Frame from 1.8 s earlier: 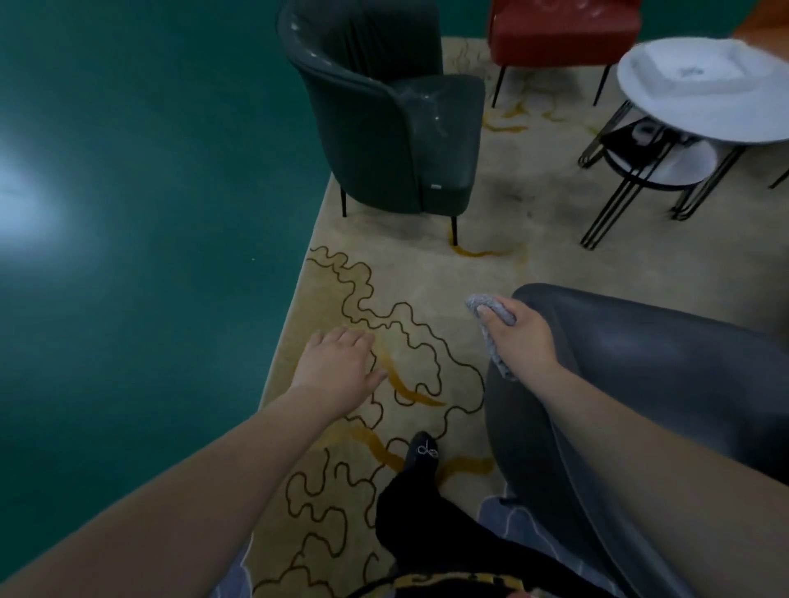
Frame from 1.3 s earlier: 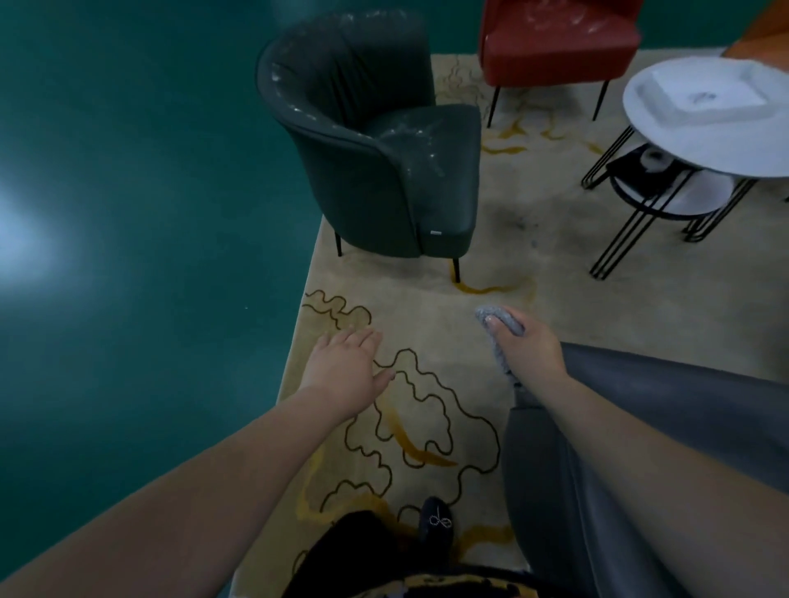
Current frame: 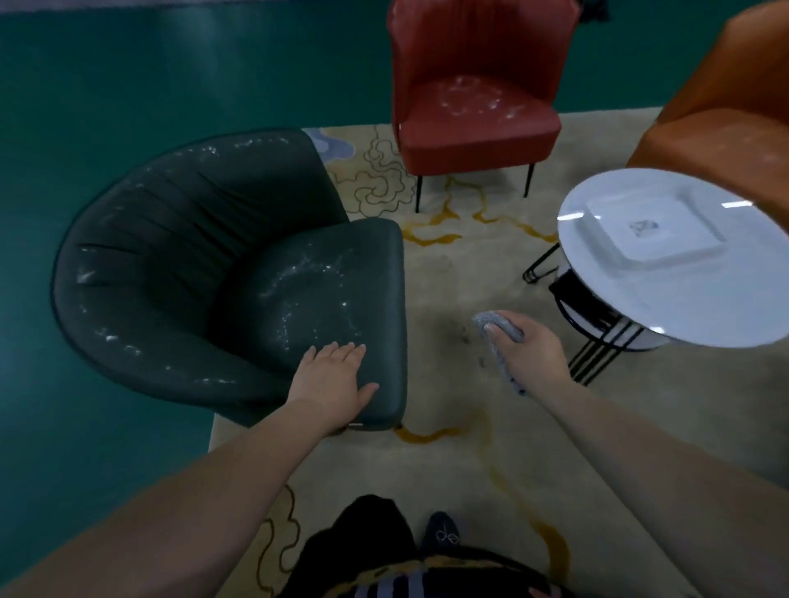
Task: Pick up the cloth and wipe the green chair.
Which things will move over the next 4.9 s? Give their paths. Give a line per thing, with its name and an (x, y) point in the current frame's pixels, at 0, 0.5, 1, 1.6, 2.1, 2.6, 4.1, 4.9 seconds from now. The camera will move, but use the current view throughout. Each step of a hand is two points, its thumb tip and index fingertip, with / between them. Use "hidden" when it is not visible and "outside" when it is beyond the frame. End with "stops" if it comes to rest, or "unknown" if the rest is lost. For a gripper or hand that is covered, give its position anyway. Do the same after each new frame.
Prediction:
small gray cloth: (496, 329) (424, 216) (347, 184) (325, 242) (297, 290) (249, 292) (242, 334) (304, 332)
left hand: (377, 377)/(361, 334) (342, 270)/(320, 242) (299, 267)/(265, 262) (323, 301)/(290, 311) (308, 333)/(279, 344) (272, 326)/(245, 335) (313, 347)/(267, 368) (323, 344)/(277, 366)
right hand: (487, 320)/(479, 316) (415, 213)/(412, 213) (339, 180)/(335, 184) (322, 242)/(312, 242) (296, 289)/(280, 283) (260, 285)/(241, 283) (245, 337)/(227, 335) (308, 322)/(295, 334)

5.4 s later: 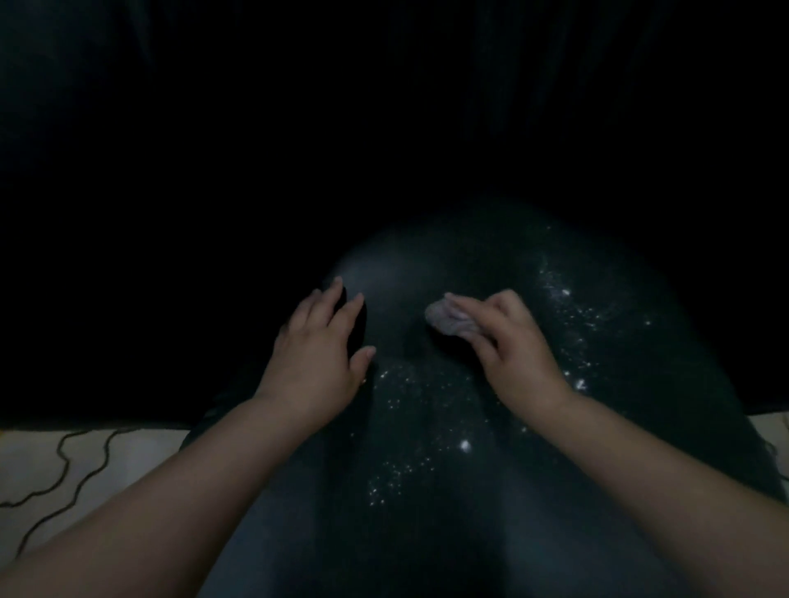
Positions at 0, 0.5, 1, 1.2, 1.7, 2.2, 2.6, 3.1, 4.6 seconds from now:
small gray cloth: (450, 318) (556, 234) (542, 220) (534, 291) (567, 301) (590, 367) (624, 288) (700, 412) (571, 316)
left hand: (373, 343)/(359, 287) (468, 279)/(453, 218) (470, 281)/(455, 217) (477, 276)/(455, 212) (498, 286)/(477, 222) (497, 284)/(477, 225) (494, 286)/(478, 227) (475, 301)/(473, 246) (334, 347)/(343, 280)
right hand: (467, 328)/(451, 290) (552, 251)/(563, 214) (533, 228)/(544, 195) (527, 301)/(525, 267) (563, 315)/(562, 284) (584, 385)/(585, 343) (615, 300)/(631, 268) (691, 416)/(731, 400) (567, 324)/(593, 294)

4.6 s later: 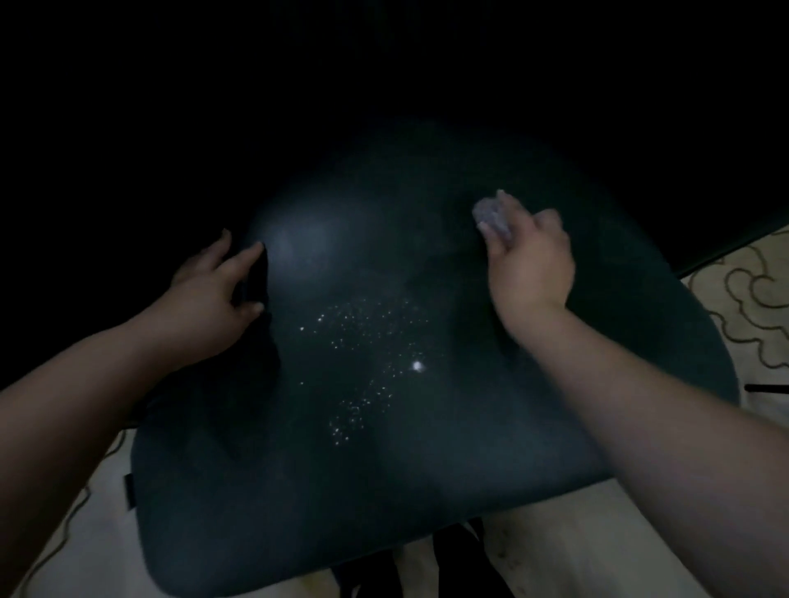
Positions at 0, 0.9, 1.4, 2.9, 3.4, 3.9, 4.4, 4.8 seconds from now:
small gray cloth: (492, 218) (384, 272) (365, 251) (376, 337) (302, 432) (359, 318) (343, 412) (410, 303)
left hand: (264, 307)/(256, 237) (279, 409)/(237, 285) (280, 406)/(238, 285) (281, 404)/(242, 289) (273, 428)/(235, 321) (277, 452)/(234, 337) (279, 451)/(235, 338) (289, 427)/(244, 317)
right hand: (489, 227)/(508, 191) (382, 282)/(378, 237) (363, 263)/(367, 218) (376, 353)/(374, 306) (307, 442)/(272, 417) (372, 335)/(354, 286) (361, 437)/(323, 387) (427, 321)/(412, 269)

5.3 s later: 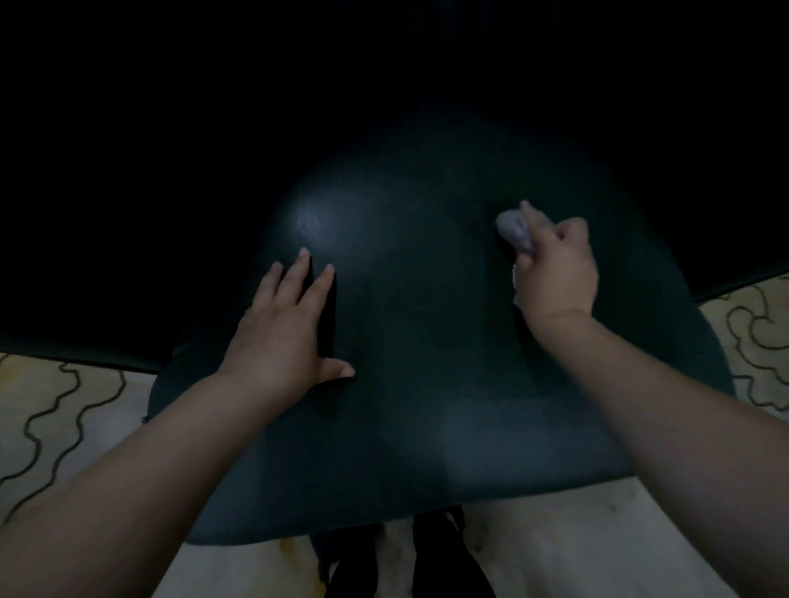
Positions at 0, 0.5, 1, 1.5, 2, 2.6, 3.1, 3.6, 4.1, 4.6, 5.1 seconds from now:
small gray cloth: (518, 232) (431, 246) (563, 176) outside outside outside outside outside outside outside hidden
left hand: (353, 367)/(327, 257) (349, 359)/(324, 259) (233, 298)/(182, 162) unknown
right hand: (528, 246)/(526, 204) (439, 259)/(425, 222) (574, 124)/(582, 87) outside unknown

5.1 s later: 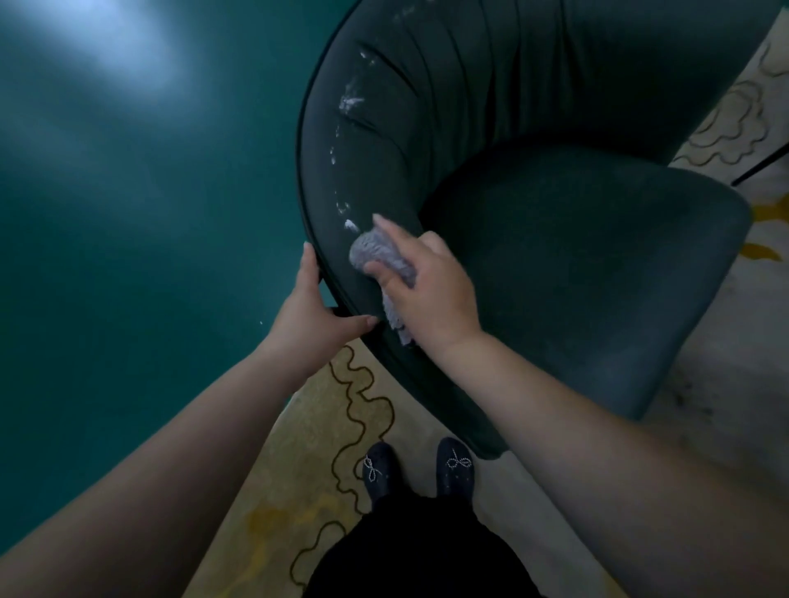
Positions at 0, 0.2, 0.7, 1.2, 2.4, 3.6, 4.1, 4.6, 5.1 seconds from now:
small gray cloth: (381, 261) (422, 236) (368, 248) (383, 188) (386, 192) (343, 149) (378, 127) (344, 103) (392, 100)
left hand: (378, 321)/(306, 237) (371, 314)/(301, 228) (348, 280)/(295, 187) (345, 261)/(289, 169) (340, 241)/(291, 149) (338, 204)/(297, 112) (332, 175)/(302, 88) (330, 163)/(307, 76) (336, 134)/(318, 51)
right hand: (370, 259)/(380, 213) (416, 223)/(427, 188) (361, 246)/(369, 202) (375, 176)/(390, 143) (383, 187)/(388, 151) (329, 144)/(348, 110) (371, 117)/(387, 87) (339, 97)/(351, 57) (387, 87)/(403, 59)

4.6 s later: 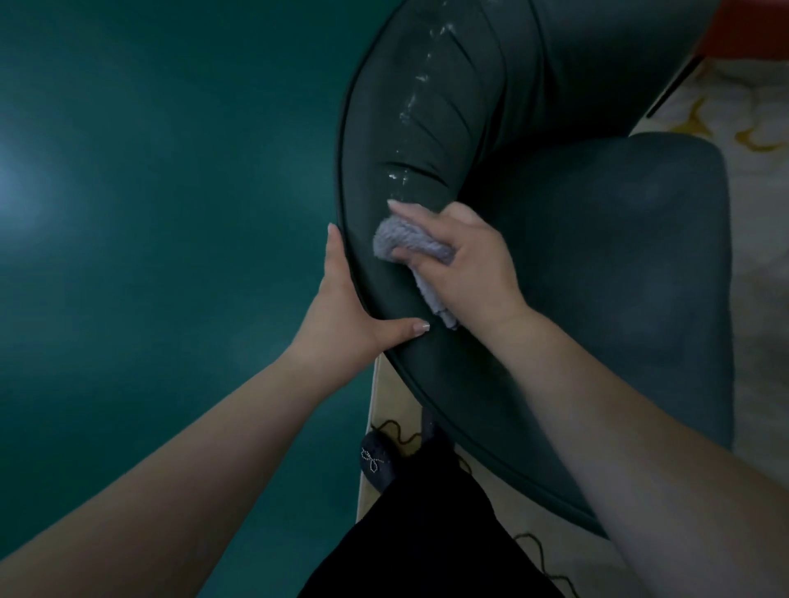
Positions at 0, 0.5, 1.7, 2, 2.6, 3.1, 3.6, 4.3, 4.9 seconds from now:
small gray cloth: (411, 248) (448, 215) (428, 150) (415, 112) (411, 78) (459, 74) (430, 21) outside outside
left hand: (420, 323)/(329, 223) (409, 285)/(326, 187) (407, 195)/(332, 102) (404, 165)/(349, 66) (397, 118)/(380, 22) (406, 92)/outside (418, 82)/outside (430, 46)/outside (442, 18)/outside
right hand: (401, 244)/(400, 193) (438, 202)/(443, 164) (415, 146)/(416, 105) (411, 103)/(419, 63) (411, 67)/(422, 32) (457, 61)/(469, 34) (428, 4)/outside outside outside

